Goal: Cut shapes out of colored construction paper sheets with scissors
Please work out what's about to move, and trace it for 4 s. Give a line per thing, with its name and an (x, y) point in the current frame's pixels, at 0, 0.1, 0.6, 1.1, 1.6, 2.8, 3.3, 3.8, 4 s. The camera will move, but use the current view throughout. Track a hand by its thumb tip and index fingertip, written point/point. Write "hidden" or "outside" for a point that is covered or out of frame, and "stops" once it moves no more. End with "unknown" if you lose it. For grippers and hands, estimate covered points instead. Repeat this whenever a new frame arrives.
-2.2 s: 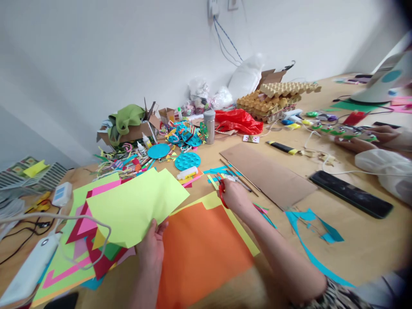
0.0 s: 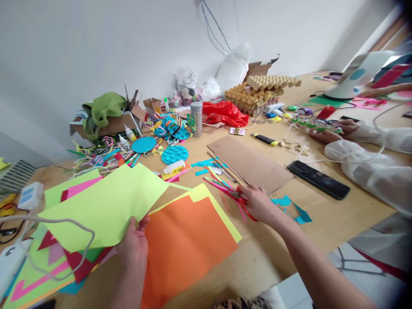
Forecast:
lime green paper sheet: (106, 207) (108, 205) (109, 203) (109, 204) (109, 204) (87, 221) (85, 219) (87, 215) (85, 215)
red-handled scissors: (239, 199) (236, 204) (231, 207) (231, 208) (226, 217) (248, 221) (247, 221) stops
left hand: (137, 216)/(130, 209) (137, 215)/(131, 209) (138, 216)/(132, 208) (138, 216)/(133, 209) (139, 215)/(133, 209) (117, 223)/(115, 215) (116, 222)/(114, 216) (115, 223)/(115, 219) (115, 225)/(113, 221)
right hand: (240, 197)/(238, 198) (239, 206)/(237, 207) (235, 211)/(232, 211) (235, 210)/(232, 212) (234, 219)/(229, 220) (238, 215)/(236, 213) stops

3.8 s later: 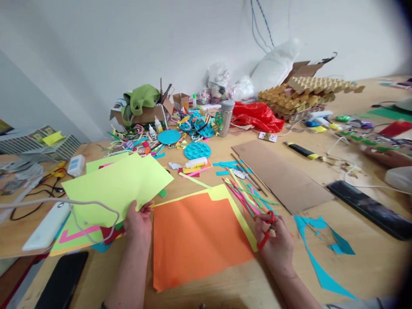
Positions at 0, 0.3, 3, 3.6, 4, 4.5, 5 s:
lime green paper sheet: (118, 190) (117, 189) (110, 198) (113, 198) (114, 198) (119, 195) (119, 195)
red-handled scissors: (270, 231) (269, 229) (281, 263) (347, 264) (329, 233) (292, 210) (265, 190)
left hand: (139, 202)/(139, 199) (139, 204)/(138, 200) (128, 201)/(126, 200) (130, 205)/(132, 195) (128, 210)/(134, 197) (146, 199)/(144, 196) (148, 193)/(151, 200)
right hand: (259, 222)/(259, 222) (259, 222)/(260, 224) (270, 250)/(266, 243) (326, 251)/(325, 244) (309, 223)/(308, 217) (275, 205)/(274, 200) (247, 185)/(247, 184)

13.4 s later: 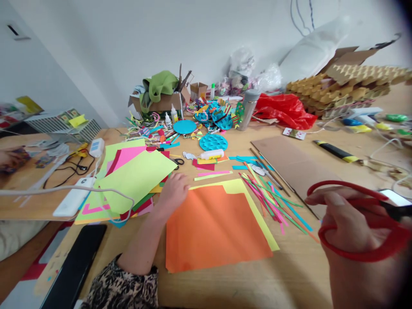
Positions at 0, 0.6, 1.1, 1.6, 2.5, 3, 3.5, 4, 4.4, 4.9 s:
lime green paper sheet: (135, 177) (135, 177) (135, 177) (135, 177) (123, 177) (122, 178) (121, 178) (118, 178) (114, 178) (108, 183)
red-handled scissors: hidden (281, 176) (173, 180) (171, 173) (166, 165) (168, 161) (171, 159) (184, 157) (182, 160) (180, 161)
bunch of red, pink and yellow sheets: (129, 155) (129, 155) (129, 155) (129, 155) (151, 164) (153, 164) (155, 163) (162, 162) (159, 165) (157, 165)
left hand: (188, 185)/(189, 177) (168, 182)/(167, 178) (163, 181)/(160, 171) (159, 182)/(158, 170) (152, 178)/(151, 167) (149, 179)/(155, 172) (160, 175)/(154, 170) (149, 181)/(151, 172) (153, 178)/(146, 171) (139, 178)/(135, 171)

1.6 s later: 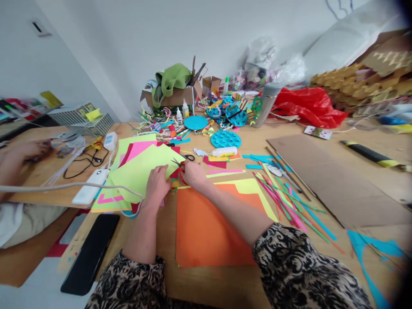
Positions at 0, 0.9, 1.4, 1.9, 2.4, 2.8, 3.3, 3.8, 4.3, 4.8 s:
lime green paper sheet: (142, 169) (136, 171) (135, 172) (134, 171) (131, 172) (127, 172) (121, 175) (136, 171) (139, 170) (139, 170)
red-handled scissors: (182, 169) (176, 161) (178, 157) (181, 155) (195, 153) (192, 157) (191, 157) (186, 159) (163, 187) (145, 214)
bunch of red, pink and yellow sheets: (138, 149) (162, 159) (164, 159) (166, 159) (173, 158) (170, 161) (168, 160) (171, 164) stops
left hand: (169, 178)/(168, 165) (163, 174)/(161, 162) (160, 174)/(166, 167) (171, 170)/(165, 166) (160, 176)/(162, 167) (163, 173)/(157, 166) (150, 173)/(146, 165) (153, 194)/(153, 171) (139, 198)/(141, 186) (127, 192)/(128, 185)
right hand: (183, 170)/(185, 168) (175, 165)/(176, 162) (174, 160)/(174, 161) (177, 157)/(176, 157) (189, 155)/(190, 156) (189, 160)/(189, 160) (188, 159)/(189, 159) (186, 161)/(187, 157) (163, 192)/(162, 187) (144, 208)/(148, 208)

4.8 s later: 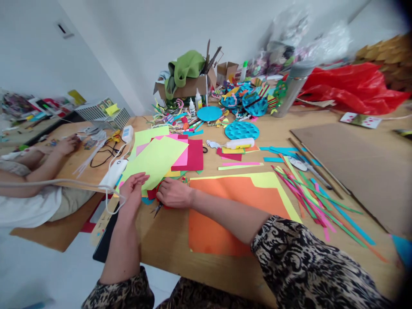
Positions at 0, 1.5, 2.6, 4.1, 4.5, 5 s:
red-handled scissors: (160, 201) (197, 164) (290, 176) (275, 183) (275, 184) (257, 197)
notched dark red paper piece: hidden (191, 195) (244, 174) (229, 176) (220, 172) (210, 167)
left hand: (143, 180)/(144, 173) (181, 220)/(183, 217) (219, 179)/(227, 182) (223, 174)/(228, 175) (226, 177)/(224, 180) (219, 172)/(214, 172)
right hand: (159, 196)/(162, 196) (186, 164)/(188, 164) (263, 176)/(273, 174) (254, 179)/(262, 179) (262, 174)/(261, 176) (246, 184)/(240, 199)

